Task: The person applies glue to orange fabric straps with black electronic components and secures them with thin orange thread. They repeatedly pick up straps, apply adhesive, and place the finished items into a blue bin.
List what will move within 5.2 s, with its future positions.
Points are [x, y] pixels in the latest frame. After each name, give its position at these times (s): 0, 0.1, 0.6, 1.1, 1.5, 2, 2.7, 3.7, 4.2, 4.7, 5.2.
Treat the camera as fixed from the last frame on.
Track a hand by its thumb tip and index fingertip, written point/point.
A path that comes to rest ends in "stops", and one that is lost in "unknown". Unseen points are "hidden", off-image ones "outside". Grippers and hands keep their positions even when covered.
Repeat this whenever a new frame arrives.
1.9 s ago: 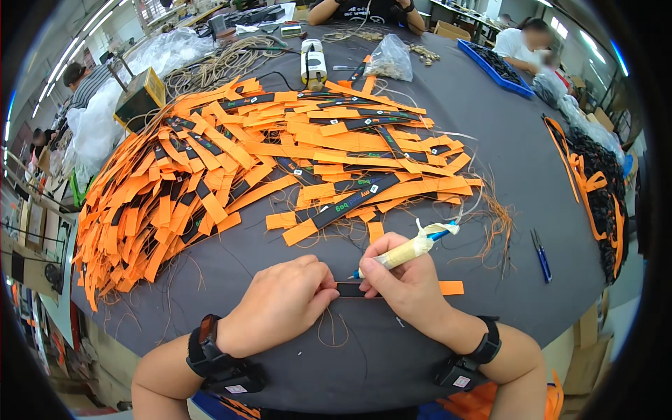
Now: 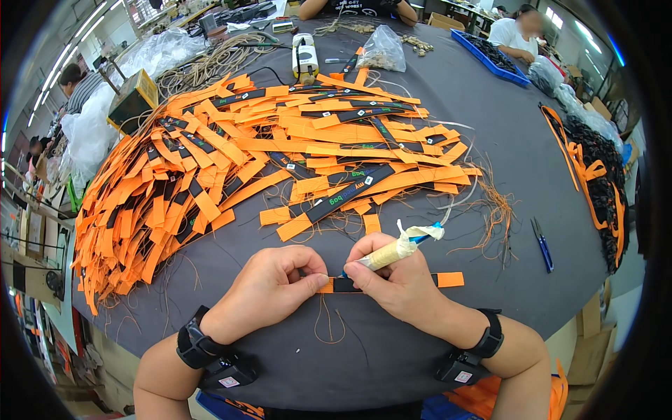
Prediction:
tape-wrapped blue pen tool: [392, 253] [392, 253] [402, 245] [395, 255] [393, 257] [394, 257] [392, 256] [419, 245] [403, 243] [394, 253] [393, 254]
orange strap with black label: [362, 283] [363, 283] [362, 283] [360, 283] [359, 283] [357, 284] [355, 283] [359, 268] [361, 284] stops
right hand: [347, 267]/[354, 267] [347, 266]/[354, 267] [355, 261]/[360, 264] [348, 274]/[355, 273] [347, 275]/[354, 274] [347, 276]/[353, 272] [347, 273]/[353, 271] [369, 248]/[374, 246] [360, 259]/[364, 258] [350, 269]/[357, 271] [349, 269]/[356, 271]

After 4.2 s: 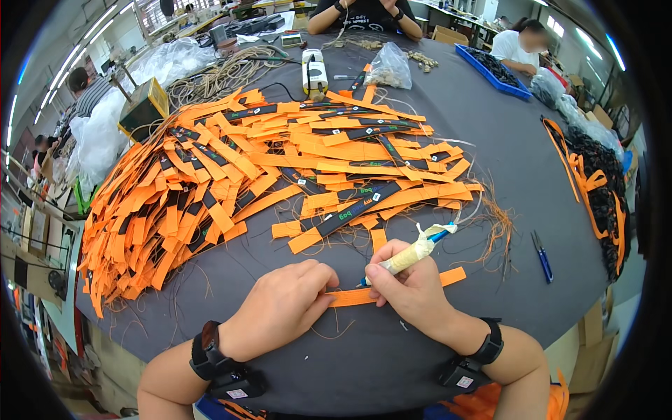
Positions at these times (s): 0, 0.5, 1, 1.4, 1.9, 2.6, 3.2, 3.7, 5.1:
tape-wrapped blue pen tool: [407, 256] [399, 265] [398, 267] [397, 267] [402, 264] [401, 266] [399, 267] [399, 269] [565, 194]
orange strap with black label: [368, 295] [370, 296] [370, 297] [368, 296] [367, 296] [368, 296] [366, 296] [367, 296] [206, 266]
left hand: [329, 300]/[334, 288] [335, 295]/[332, 292] [334, 294]/[331, 291] [335, 293]/[331, 290] [333, 306]/[341, 296] [333, 305]/[334, 298] [336, 304]/[335, 298] [337, 304]/[335, 297] [159, 293]/[161, 291]
right hand: [367, 271]/[371, 270] [358, 280]/[364, 282] [357, 280]/[363, 283] [356, 281]/[364, 282] [360, 281]/[367, 284] [359, 284]/[365, 286] [359, 285]/[365, 286] [357, 285]/[363, 287] [561, 180]/[551, 185]

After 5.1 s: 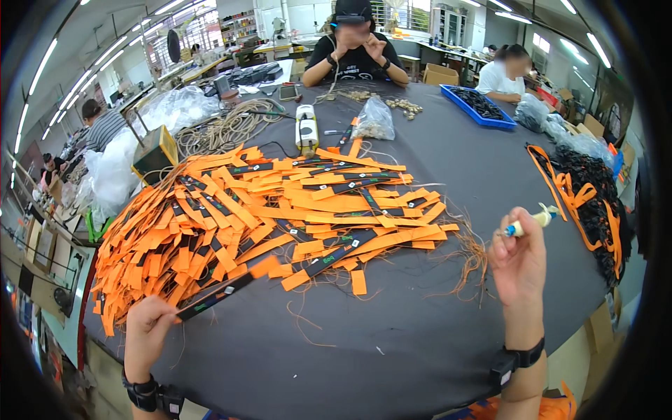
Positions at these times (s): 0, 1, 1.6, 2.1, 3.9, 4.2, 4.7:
tape-wrapped blue pen tool: [530, 223] [502, 239] [500, 253] [503, 274] [384, 305] stops
orange strap with black label: [215, 297] [202, 348] stops
orange strap with black label: [336, 254] [336, 254] [342, 250] [366, 319] [354, 324] stops
left hand: [173, 316]/[175, 314] [189, 340]/[191, 327] [326, 269]/[318, 257] [338, 339]/[336, 327] [327, 333]/[326, 330] stops
right hand: [525, 211]/[516, 218] [494, 229]/[488, 244] [486, 245]/[480, 255] [473, 270]/[468, 275] [347, 319]/[353, 320] stops

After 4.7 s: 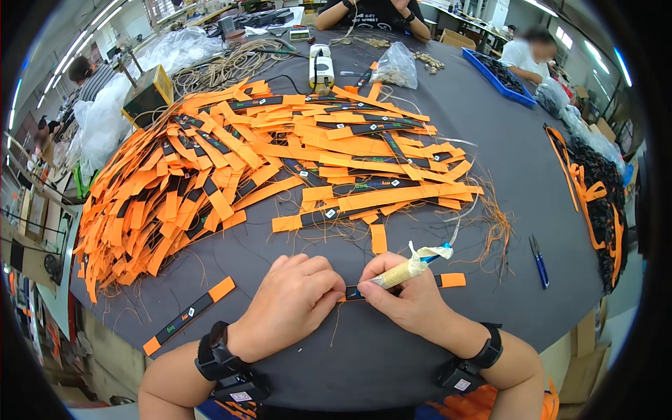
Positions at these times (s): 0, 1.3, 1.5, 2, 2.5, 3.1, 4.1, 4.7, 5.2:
tape-wrapped blue pen tool: [403, 271] [404, 267] [404, 266] [406, 264] [432, 253] [423, 257] [405, 267] [409, 263] [408, 262]
orange strap with black label: [368, 291] [370, 291] [370, 291] [369, 291] [376, 290] [382, 290] stops
left hand: [335, 295]/[335, 295] [327, 280]/[325, 277] [330, 280]/[328, 278] [322, 272]/[322, 267] [335, 299]/[327, 286] [339, 310]/[336, 302] [344, 305]/[341, 298] [331, 287]/[331, 279] [337, 296]/[332, 293]
right hand: [360, 286]/[366, 285] [363, 281]/[367, 277] [361, 279]/[367, 277] [366, 274]/[369, 272] [389, 256]/[390, 256] [381, 267]/[384, 267] [364, 284]/[368, 287] [367, 279]/[371, 281] [366, 277]/[370, 278]

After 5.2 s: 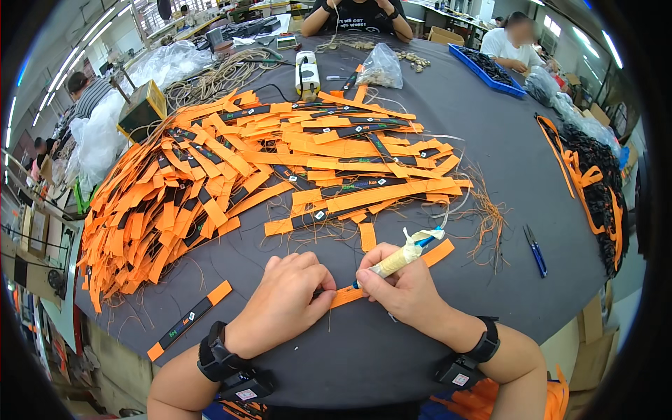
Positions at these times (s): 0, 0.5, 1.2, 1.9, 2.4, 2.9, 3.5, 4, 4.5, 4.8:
tape-wrapped blue pen tool: [398, 258] [397, 260] [397, 260] [399, 257] [459, 217] [519, 182] [513, 186] [518, 187] [554, 189] [565, 192]
orange strap with black label: [375, 286] [376, 285] [376, 286] [376, 285] [387, 278] [379, 332] [172, 304] stops
left hand: [331, 295]/[326, 292] [332, 295]/[326, 292] [331, 290]/[325, 287] [306, 266]/[302, 264] [330, 299]/[335, 275] [313, 343]/[320, 332] [168, 352]/[175, 332] unknown
right hand: [357, 275]/[361, 275] [356, 276]/[360, 277] [356, 275]/[360, 276] [359, 271]/[362, 272] [432, 212]/[424, 218] [511, 165]/[498, 169] [501, 168]/[488, 176] [508, 168]/[495, 178] [552, 170]/[535, 179] [563, 172]/[546, 178]

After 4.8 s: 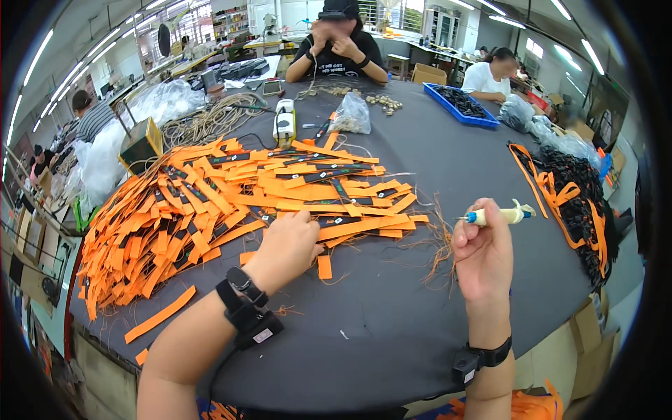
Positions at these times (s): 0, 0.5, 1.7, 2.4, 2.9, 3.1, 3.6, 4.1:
tape-wrapped blue pen tool: [499, 216] [486, 214] [462, 231] [382, 273] [373, 288] [380, 280] [365, 297] [360, 305]
orange strap with black label: [352, 229] [342, 227] [344, 319] [347, 320] [341, 321] stops
left hand: [316, 243]/[316, 230] [303, 226]/[299, 226] [307, 325]/[310, 305] [307, 328]/[319, 322] [299, 325]/[303, 316] [308, 324]/[314, 315] [306, 329]/[307, 324] [307, 327]/[306, 322]
right hand: [495, 198]/[479, 206] [480, 198]/[468, 209] [448, 220]/[435, 231] [361, 276]/[363, 285] [341, 298]/[344, 304] [354, 287]/[354, 295] [329, 313]/[333, 312] [325, 317]/[329, 317]

